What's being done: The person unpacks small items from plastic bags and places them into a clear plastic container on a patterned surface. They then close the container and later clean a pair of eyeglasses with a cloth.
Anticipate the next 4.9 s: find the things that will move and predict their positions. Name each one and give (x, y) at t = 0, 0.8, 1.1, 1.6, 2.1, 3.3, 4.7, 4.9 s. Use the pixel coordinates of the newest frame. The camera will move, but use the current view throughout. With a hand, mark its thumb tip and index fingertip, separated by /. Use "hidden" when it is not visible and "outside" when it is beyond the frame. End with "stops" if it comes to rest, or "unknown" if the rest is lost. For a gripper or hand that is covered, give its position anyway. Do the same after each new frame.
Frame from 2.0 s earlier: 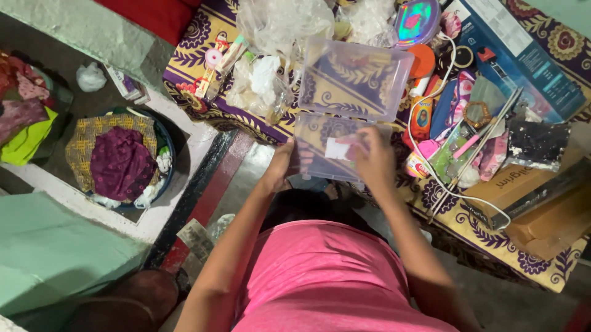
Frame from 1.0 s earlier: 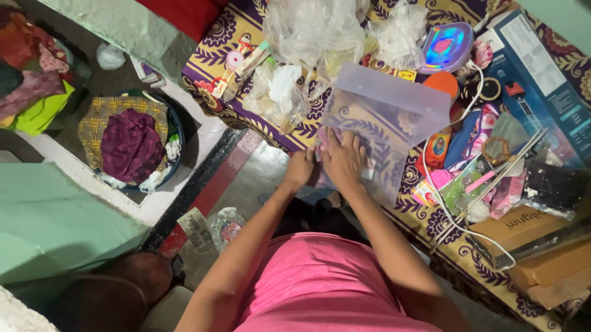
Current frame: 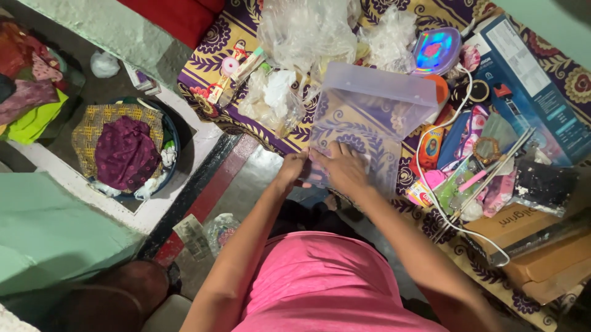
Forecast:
clear plastic hinged container: (366, 131) (364, 128) (364, 127) (362, 134) (372, 131) (377, 124) (373, 135) (378, 136)
pink patterned cloth: (319, 166) (322, 143) (363, 145) (380, 156) (386, 168) (363, 169) (388, 185) (393, 180)
left hand: (306, 148)/(316, 160) (305, 147)/(304, 159) (306, 149)/(303, 159) (320, 158)/(319, 152) (338, 165)/(341, 153) (305, 176)/(305, 152) (298, 145)/(300, 143) (318, 143)/(306, 139)
right hand: (328, 168)/(310, 152) (323, 147)/(331, 130) (358, 147)/(379, 137) (377, 154)/(397, 148) (374, 172)/(386, 174) (345, 171)/(326, 146) (401, 167)/(398, 162) (387, 178)/(400, 169)

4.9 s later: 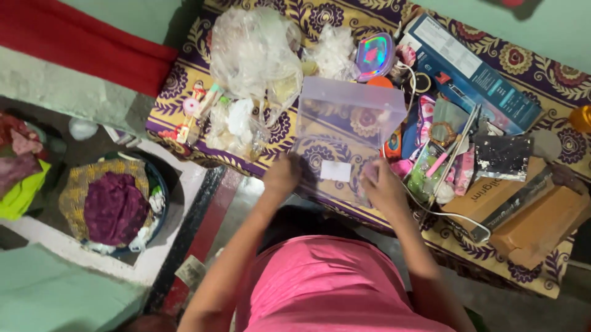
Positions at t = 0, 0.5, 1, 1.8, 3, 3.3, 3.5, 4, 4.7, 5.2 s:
clear plastic hinged container: (345, 140) (336, 134) (306, 134) (307, 122) (341, 107) (347, 98) (343, 97) stops
pink patterned cloth: (370, 177) (381, 189) (376, 176) hidden (379, 200) (488, 222) (550, 254) (515, 239) (370, 183) (343, 180)
left hand: (295, 159)/(283, 159) (270, 140)/(271, 134) (252, 100)/(258, 99) (245, 128)/(257, 94) (297, 158)/(290, 141) (290, 138)/(286, 122) (294, 133)/(287, 117) (293, 125)/(286, 116) (254, 153)/(244, 138) (189, 121)/(183, 114)
right hand: (364, 177)/(374, 166) (392, 172)/(390, 167) (369, 165)/(378, 144) (319, 193)/(320, 191) (398, 181)/(386, 184) (548, 223)/(505, 222) outside/(577, 264) (566, 239)/(548, 233) (376, 190)/(375, 184) (336, 187)/(344, 172)

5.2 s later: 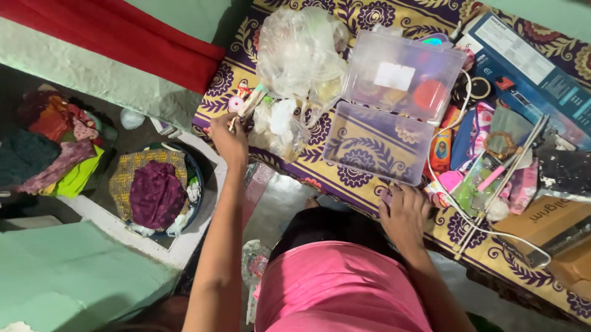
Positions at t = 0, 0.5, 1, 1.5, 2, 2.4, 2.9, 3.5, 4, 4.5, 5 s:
small white and green carton: (251, 101) (265, 85) (356, 129) (359, 120) stops
pink and white tape spool: (235, 104) (235, 104) (235, 104) (235, 104) (235, 104) (245, 108) (238, 95) (331, 121) (347, 127) (361, 136) (391, 130)
left hand: (238, 121)/(233, 114) (267, 102)/(261, 92) (332, 135)/(340, 137) (328, 156)/(322, 153) (327, 154)/(326, 155) (253, 126)/(235, 110) (245, 103)/(236, 92) (321, 125)/(325, 113) (345, 135)/(352, 115) (356, 141)/(344, 119) (337, 162)/(337, 145)
right hand: (381, 201)/(392, 187) (382, 174)/(388, 166) (365, 147)/(367, 129) (370, 128)/(373, 119) (360, 134)/(352, 126) (342, 140)/(338, 135) (338, 147)/(335, 140) (344, 127)/(345, 108) (373, 117)/(371, 120) (377, 142)/(378, 121) (394, 141)/(395, 125)

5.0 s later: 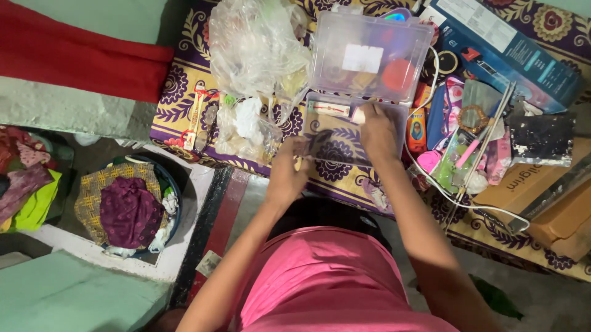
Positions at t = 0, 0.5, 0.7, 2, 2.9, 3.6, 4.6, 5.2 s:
pink and white tape spool: (359, 114) (345, 114) (353, 115) (353, 115) hidden (325, 159) (336, 138) (320, 128)
long yellow and red packet: (195, 118) (195, 118) (195, 118) (312, 126) (375, 111) (336, 106) stops
left hand: (307, 157)/(305, 140) (271, 157)/(268, 142) (243, 147)/(237, 137) (301, 132)/(308, 116) (338, 137)/(350, 113) (322, 174)/(319, 151) (330, 147)/(329, 128) (312, 143)/(318, 123)
right hand: (364, 125)/(363, 108) (349, 124)/(349, 122) (363, 125)/(364, 121) (326, 130)/(325, 119) (383, 129)/(391, 120) (342, 123)/(346, 109) (348, 138)/(335, 116) (327, 142)/(326, 128)

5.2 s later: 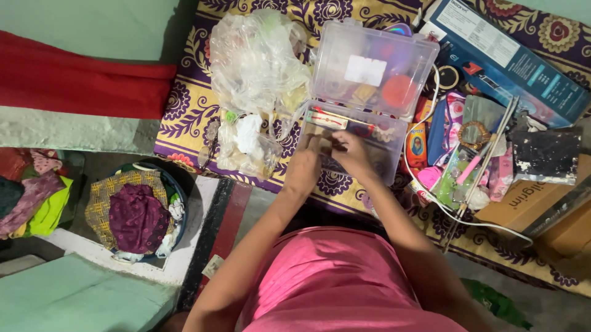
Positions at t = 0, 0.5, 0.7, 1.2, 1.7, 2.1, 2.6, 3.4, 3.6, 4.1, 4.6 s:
pink and white tape spool: (322, 140) (307, 132) stops
small clear zip pouch: (263, 156) (263, 156) (259, 159) (263, 149) (270, 153) (290, 158) (333, 162) (355, 136) (358, 136) (354, 148) (354, 148)
small knotted beige plastic bag: (236, 160) (236, 160) (236, 160) (236, 160) (236, 160) (236, 160) (236, 160) (236, 160) (236, 160) (239, 159) (219, 161)
left hand: (315, 153)/(319, 134) (265, 171)/(260, 158) (253, 172)/(238, 159) (256, 162)/(255, 164) (256, 160)/(258, 166) (272, 158)/(274, 155) (321, 165)/(319, 150) (349, 164)/(356, 139) (350, 163)/(358, 142) (233, 159)/(221, 148) (199, 156)/(201, 154)
right hand: (330, 151)/(329, 137) (317, 137)/(318, 130) (321, 139)/(322, 132) (285, 169)/(286, 145) (292, 154)/(294, 149) (313, 152)/(316, 143) (359, 153)/(348, 150) (369, 142)/(366, 129) (369, 152)/(365, 136) (324, 149)/(321, 142) (259, 150)/(236, 131)

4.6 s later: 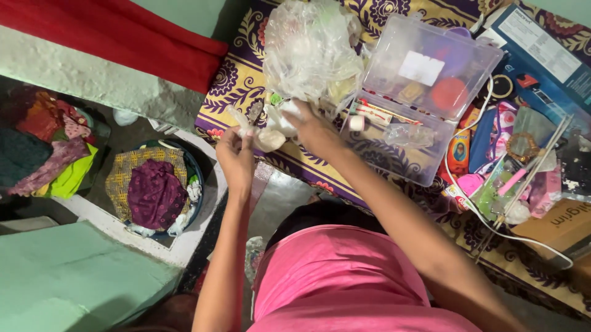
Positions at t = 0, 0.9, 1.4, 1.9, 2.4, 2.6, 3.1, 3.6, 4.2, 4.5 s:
small knotted beige plastic bag: (268, 138) (356, 135) (388, 157) (417, 178) (417, 160) stops
small knotted white plastic bag: (290, 116) (420, 133) (428, 140) (417, 142) (419, 133) stops
small cream tube with white tip: (273, 108) (273, 108) (273, 108) (273, 108) hidden hidden hidden (280, 109) (369, 131) (394, 140)
left hand: (250, 130)/(251, 129) (333, 123)/(335, 114) (411, 169)/(417, 163) (392, 191)/(395, 175) (280, 113)/(274, 101) (282, 105)/(273, 94) (272, 104)/(262, 101) (273, 110)/(278, 99) (317, 125)/(319, 119) (277, 103)/(273, 98)
right hand: (302, 137)/(285, 114) (422, 138)/(431, 121) (434, 152)/(431, 135) (413, 136)/(413, 130) (351, 143)/(351, 138) (343, 147)/(343, 143) (349, 147)/(346, 142) (382, 144)/(379, 138) (369, 143)/(372, 133) (387, 149)/(386, 139)

